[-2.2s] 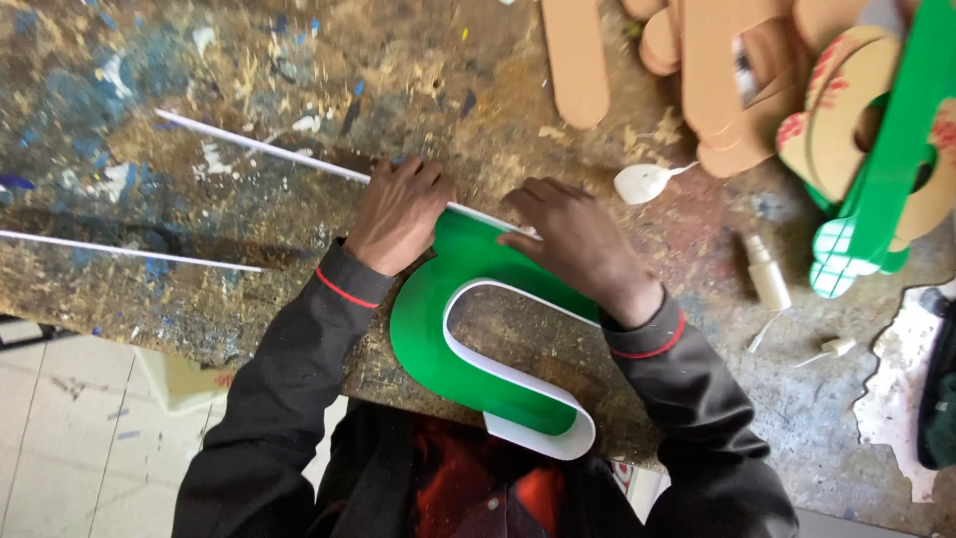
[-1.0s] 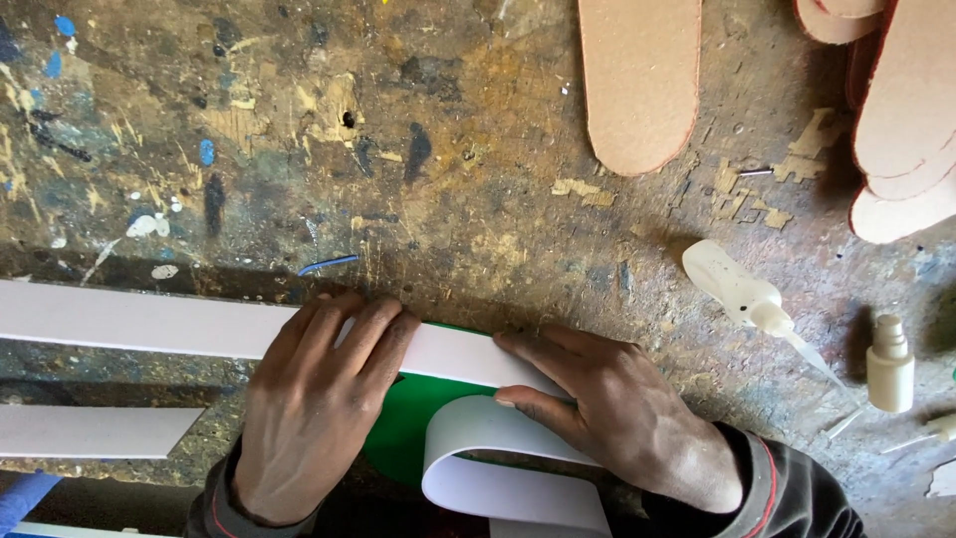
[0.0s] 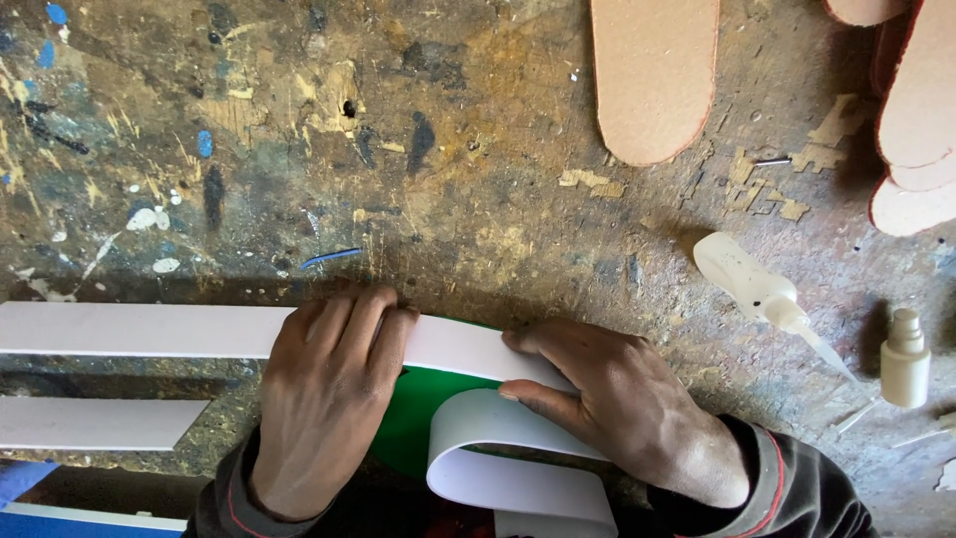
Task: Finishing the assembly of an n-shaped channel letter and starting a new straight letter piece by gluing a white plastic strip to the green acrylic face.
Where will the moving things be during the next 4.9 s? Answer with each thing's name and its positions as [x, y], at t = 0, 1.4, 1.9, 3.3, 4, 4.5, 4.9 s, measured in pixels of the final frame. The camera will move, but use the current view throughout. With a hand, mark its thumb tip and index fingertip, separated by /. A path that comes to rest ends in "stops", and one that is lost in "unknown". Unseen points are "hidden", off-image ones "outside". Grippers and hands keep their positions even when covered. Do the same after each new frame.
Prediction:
green acrylic n-shaped letter: [415, 411] [431, 384] [393, 385] [411, 397] [410, 395] stops
white plastic edging strip: [445, 345] [439, 327] [400, 325] [425, 344] [420, 342] [420, 339] [423, 334]
left hand: [391, 313]/[395, 324] [382, 303]/[385, 285] [360, 295]/[361, 279] [389, 301]/[386, 268] [386, 298]/[384, 253] [391, 295]/[386, 256] [392, 290]/[387, 249]
right hand: [506, 396]/[510, 345] [518, 408]/[508, 357] [473, 397]/[463, 355] [485, 443]/[489, 396] [477, 442]/[486, 395] stops

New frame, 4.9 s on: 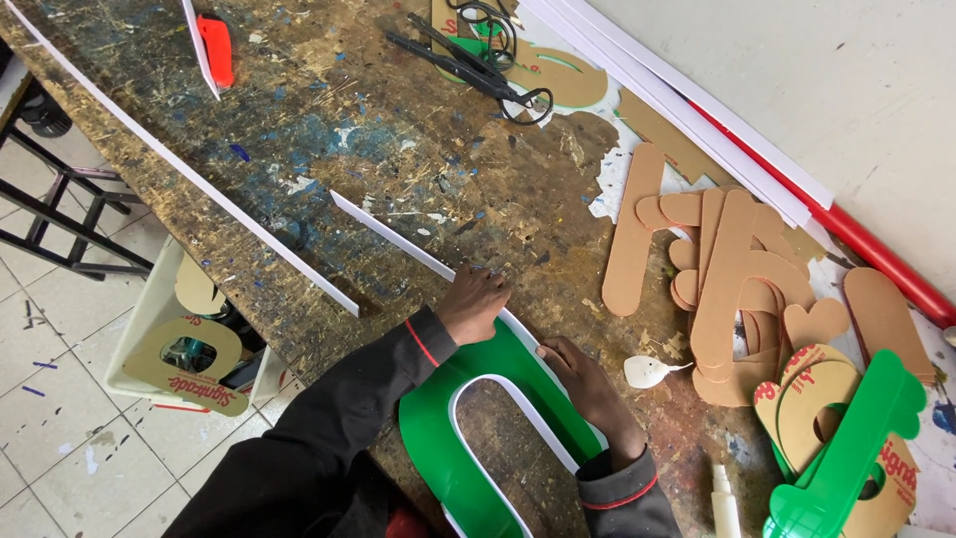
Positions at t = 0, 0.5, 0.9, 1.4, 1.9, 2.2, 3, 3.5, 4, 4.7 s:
green acrylic n-shaped letter: [469, 362] [469, 362] [470, 362] [469, 362] [470, 361] [470, 369] [501, 385] [502, 384] [512, 377] [535, 373]
white plastic edging strip: [511, 320] [510, 320] [510, 320] [509, 320] [511, 323] [526, 332] [547, 363] [540, 360] [527, 336] [546, 341]
left hand: [489, 312]/[505, 291] [490, 313]/[505, 291] [489, 314]/[504, 292] [489, 313]/[503, 292] [490, 312]/[501, 293] [506, 324]/[516, 306] [523, 339]/[537, 335] [515, 342]/[538, 339] [504, 330]/[518, 305] [525, 314]/[527, 314]
right hand: [539, 344]/[533, 352] [538, 342]/[531, 352] [540, 342]/[532, 352] [540, 345]/[532, 352] [542, 347]/[534, 358] [551, 363]/[546, 379] [562, 395]/[553, 402] [548, 384]/[547, 388] [548, 381]/[548, 388] [565, 378]/[569, 374]

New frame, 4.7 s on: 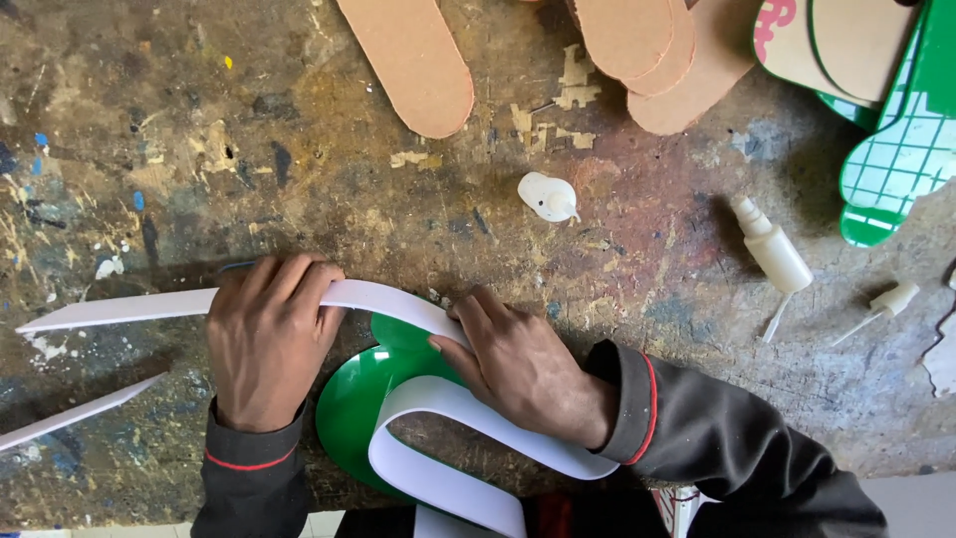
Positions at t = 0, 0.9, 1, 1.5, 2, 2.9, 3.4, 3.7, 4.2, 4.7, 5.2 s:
green acrylic n-shaped letter: [400, 363] [391, 353] [390, 343] [396, 334] [412, 322] stops
white plastic edging strip: [381, 299] [390, 288] [390, 276] [418, 279] [428, 289] [431, 293] stops
left hand: [331, 279]/[328, 288] [344, 280]/[345, 290] [356, 273]/[351, 278] [380, 262]/[384, 265] [377, 271]/[403, 256] [408, 263]/[412, 264] [410, 262]/[415, 265] [414, 256]/[409, 270] [408, 264]/[413, 265] [408, 269]/[416, 265] [414, 261]/[416, 263]
right hand: [434, 345]/[446, 306] [438, 318]/[454, 306] [446, 318]/[460, 303] [451, 337]/[468, 314] [453, 331]/[468, 311] [449, 336]/[463, 313] [451, 332]/[465, 311] [449, 334]/[464, 312] [451, 334]/[464, 312] [450, 336]/[463, 313] [454, 338]/[477, 336]

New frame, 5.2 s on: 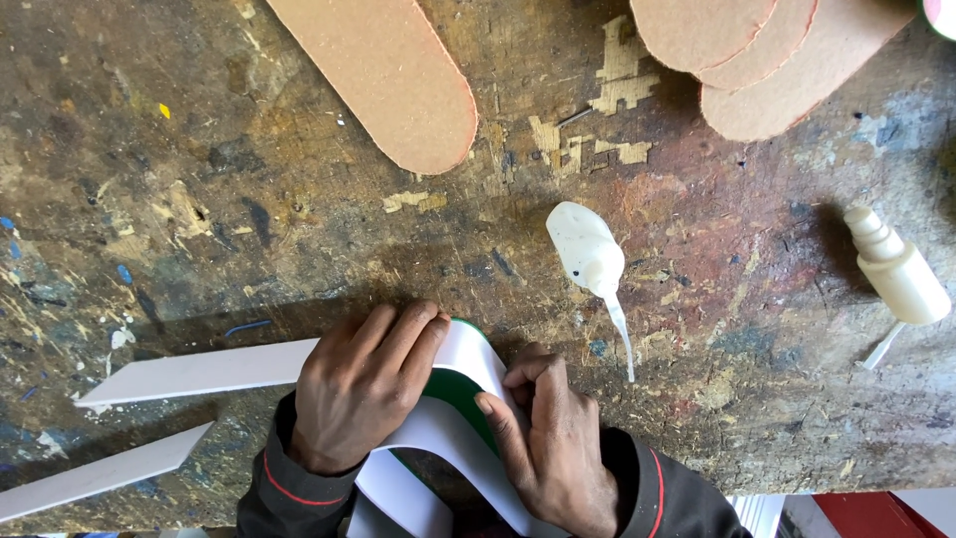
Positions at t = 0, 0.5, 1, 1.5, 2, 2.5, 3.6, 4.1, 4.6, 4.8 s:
white plastic edging strip: [465, 348] [464, 347] [465, 349] [464, 348] [464, 348] [464, 349] [462, 345] [461, 345] [460, 343] [461, 329]
left hand: [435, 323]/[438, 322] [438, 317]/[436, 329] [432, 321]/[429, 339] [433, 327]/[433, 325] [430, 325]/[436, 323] [435, 321]/[436, 324] [440, 311]/[432, 325] [437, 312]/[430, 324] [439, 320]/[429, 328] [432, 318]/[435, 311]
right hand: [490, 401]/[516, 384] [490, 400]/[511, 374] [487, 396]/[506, 366] [485, 394]/[499, 351] [487, 394]/[507, 359] [486, 393]/[518, 338] [487, 393]/[485, 345] [486, 394]/[504, 378] [575, 400]/[658, 378] [566, 278]/[625, 265]

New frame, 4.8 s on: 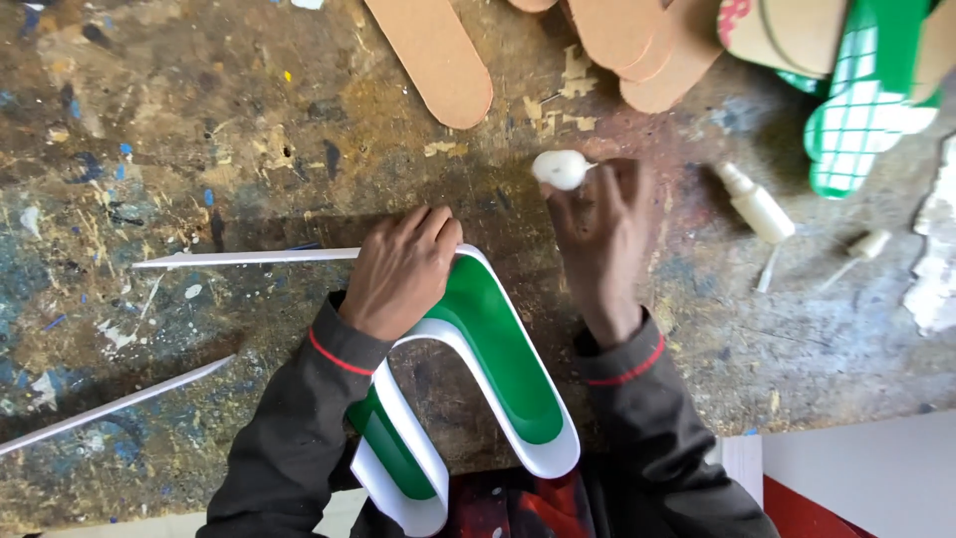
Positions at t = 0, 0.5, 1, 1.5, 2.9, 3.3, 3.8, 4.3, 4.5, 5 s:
white glue bottle with long nozzle: [560, 169] [526, 387] [494, 349] [494, 340] [492, 331] [498, 336] [541, 371] [585, 173] stops
left hand: [446, 242]/[448, 235] [437, 247]/[450, 234] [439, 246]/[453, 231] [440, 244]/[453, 232] [445, 243]/[456, 228] [434, 243]/[453, 230] [422, 251]/[452, 228] [423, 250]/[444, 227] [421, 258]/[442, 238] [454, 248]/[443, 246]
right hand: [547, 192]/[585, 184] [502, 380]/[518, 365] [474, 360]/[479, 331] [476, 347]/[481, 321] [470, 329]/[485, 314] [477, 339]/[486, 323] [520, 375]/[540, 359] [574, 220]/[618, 189] [549, 276]/[561, 272] [475, 268]/[499, 278]

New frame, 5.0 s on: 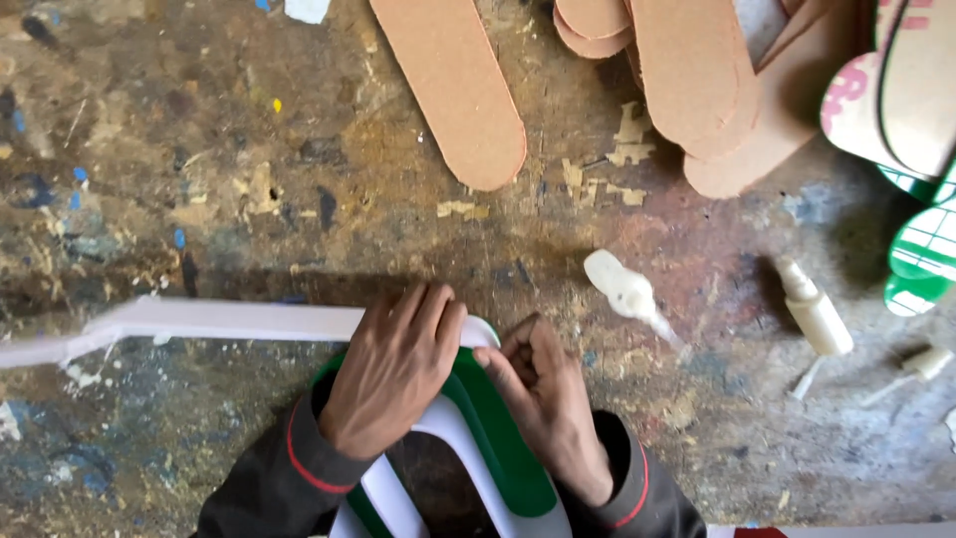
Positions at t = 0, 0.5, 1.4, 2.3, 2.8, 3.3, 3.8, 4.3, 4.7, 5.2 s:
green acrylic n-shaped letter: [463, 396] [461, 380] [458, 375] [460, 330] stops
white plastic edging strip: [474, 330] [467, 333] [449, 338] [456, 291] stops
left hand: [458, 324]/[446, 322] [442, 318]/[438, 324] [414, 333]/[413, 325] [420, 293]/[413, 285] [423, 296]/[418, 286] [422, 292]/[418, 314] [432, 294]/[424, 306] [428, 293]/[424, 316] [423, 292]/[422, 316] [417, 298]/[424, 315]
right hand: [479, 355]/[506, 364] [474, 360]/[493, 344] [479, 365]/[497, 350] [482, 318]/[499, 297] stops

